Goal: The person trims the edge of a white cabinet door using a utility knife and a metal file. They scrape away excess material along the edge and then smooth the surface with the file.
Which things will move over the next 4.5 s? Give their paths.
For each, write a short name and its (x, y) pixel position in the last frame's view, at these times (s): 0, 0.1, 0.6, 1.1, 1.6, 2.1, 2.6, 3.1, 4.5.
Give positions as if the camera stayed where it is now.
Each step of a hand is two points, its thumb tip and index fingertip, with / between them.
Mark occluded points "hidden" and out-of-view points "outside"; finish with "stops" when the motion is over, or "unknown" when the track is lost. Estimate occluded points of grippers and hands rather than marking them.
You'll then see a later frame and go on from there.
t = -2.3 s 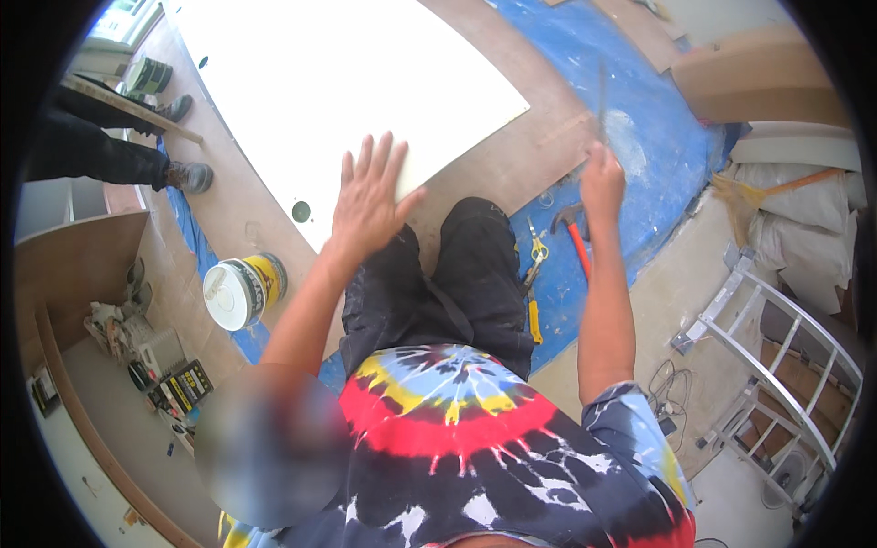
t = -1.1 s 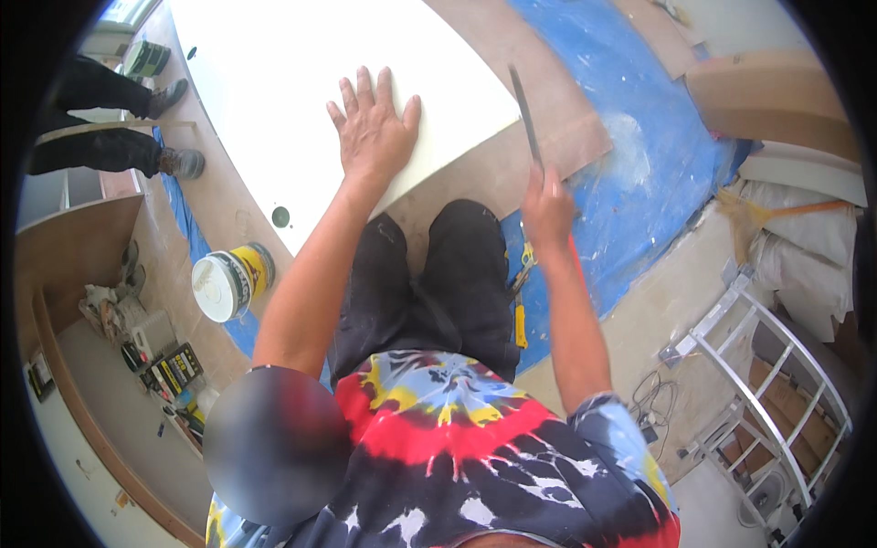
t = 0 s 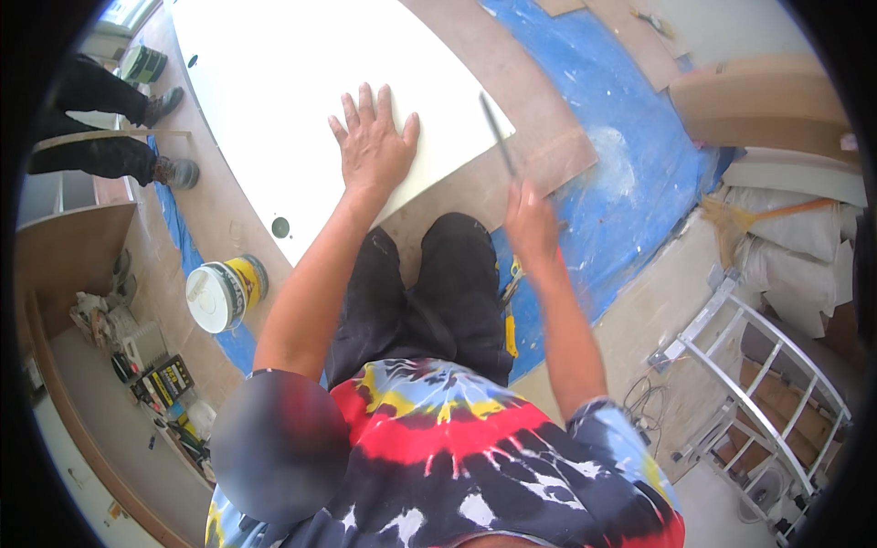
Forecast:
white cabinet door: hidden hidden (319, 95) (318, 94) (317, 93) (326, 85) (367, 101) (360, 104) (339, 94)
long metal file: (502, 144) (487, 179) (505, 111) (481, 170) (503, 119) (569, 173) (556, 275) (545, 276) (545, 276)
yellow utility knife: (511, 333) (511, 333) (511, 333) (511, 333) (511, 333) (511, 333) (511, 333) (509, 326) (451, 156)
right hand: (511, 182)/(520, 195) (504, 207)/(513, 218) (515, 167)/(524, 177) (504, 194)/(514, 204) (509, 176)/(518, 190) (560, 197)/(559, 209) (520, 303)/(527, 303) (503, 324)/(514, 322) (455, 206)/(473, 183)

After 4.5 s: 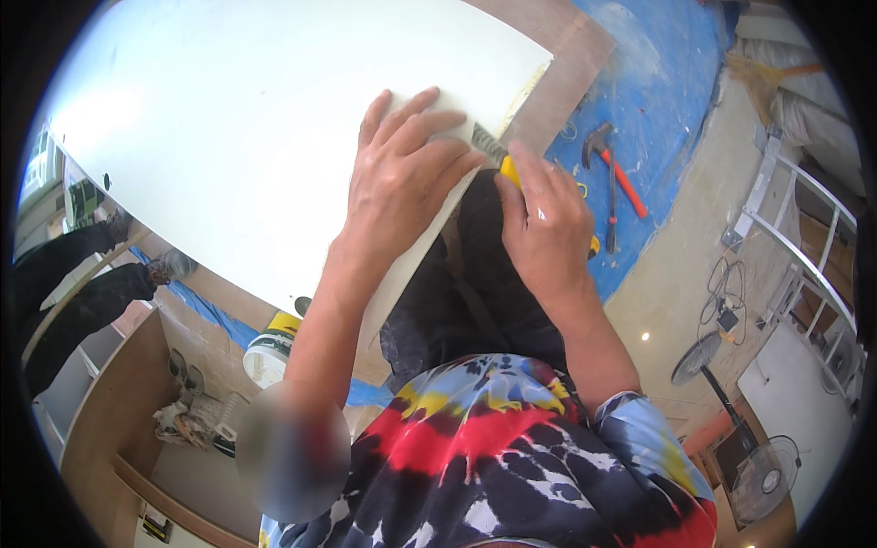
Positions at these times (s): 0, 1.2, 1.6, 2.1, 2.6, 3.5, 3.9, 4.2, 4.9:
white cabinet door: (267, 130) (263, 119) (268, 113) (264, 115) (264, 116) (265, 112) (267, 107) (267, 106) (252, 131)
yellow utility knife: (504, 163) (547, 113) (546, 123) (551, 101) (558, 93) (566, 85) (565, 112) (567, 104) (580, 255)
left hand: (472, 160)/(467, 149) (497, 95)/(508, 88) (495, 98)/(508, 94) (495, 87)/(509, 83) (503, 81)/(513, 77) (505, 78)/(514, 68) (506, 81)/(518, 76) (508, 79)/(519, 73) (514, 88)/(535, 33)
right hand: (502, 182)/(514, 144) (529, 129)/(539, 99) (529, 133)/(539, 108) (531, 116)/(541, 92) (536, 112)/(545, 88) (538, 104)/(545, 80) (540, 117)/(548, 95) (543, 111)/(551, 88) (569, 219)/(578, 212)

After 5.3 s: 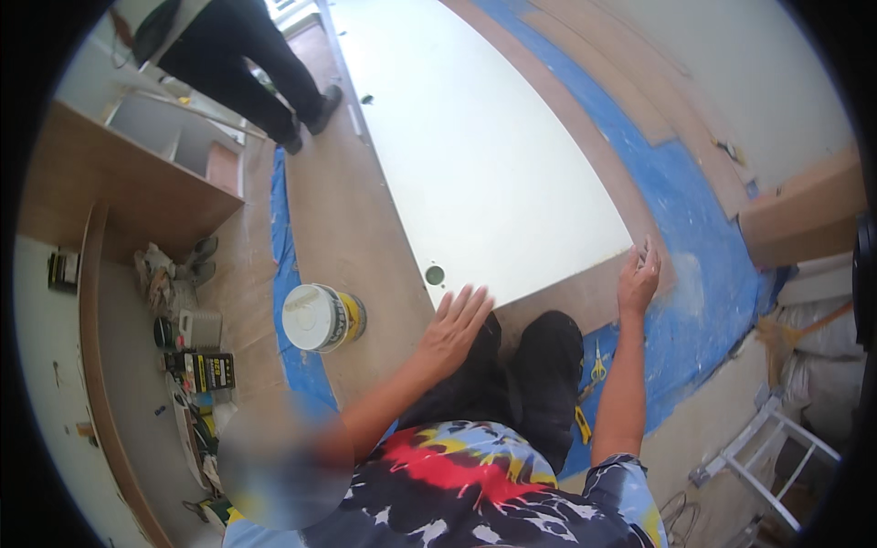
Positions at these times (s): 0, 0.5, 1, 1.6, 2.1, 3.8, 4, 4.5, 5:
white cabinet door: (480, 151) (474, 152) (494, 167) (477, 174) (427, 179) (478, 190) (477, 189) (442, 180) (429, 158)
long metal file: (621, 389) (621, 389) (621, 389) (621, 389) (621, 389) (562, 320) (565, 323) (608, 361) hidden
left hand: (475, 329)/(490, 297) (448, 332)/(431, 312) (425, 313)/(430, 306) (375, 304)/(381, 299) (352, 328)/(337, 309) (542, 209)/(523, 173) (545, 210)/(523, 173) (544, 277)/(532, 238) (396, 299)/(363, 276)
right hand: (636, 251)/(644, 248) (634, 236)/(629, 242) (626, 236)/(620, 234) (590, 249)/(587, 254) (613, 381)/(625, 386) (582, 347)/(583, 361) (587, 344)/(584, 360) (604, 385)/(606, 385) (600, 256)/(602, 256)

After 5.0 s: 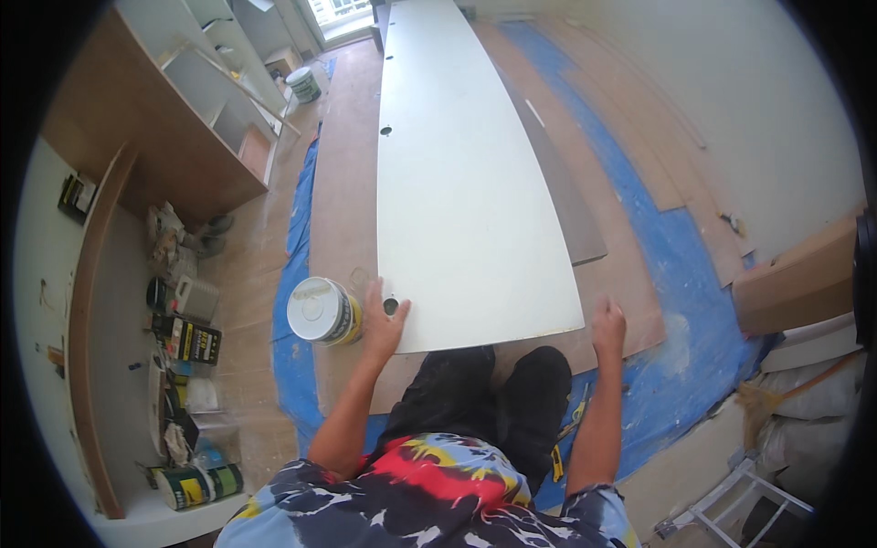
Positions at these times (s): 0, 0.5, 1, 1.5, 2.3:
white cabinet door: (466, 185) (446, 159) (435, 205) (493, 208) (473, 178)
left hand: (408, 305)/(381, 278) (397, 269)/(401, 280) (368, 349)/(371, 366) (461, 359)/(466, 369) (440, 303)/(445, 317)
right hand: (600, 300)/(601, 302) (564, 264)/(576, 279) (547, 355)/(557, 366) (631, 314)/(634, 329) (611, 271)/(617, 288)

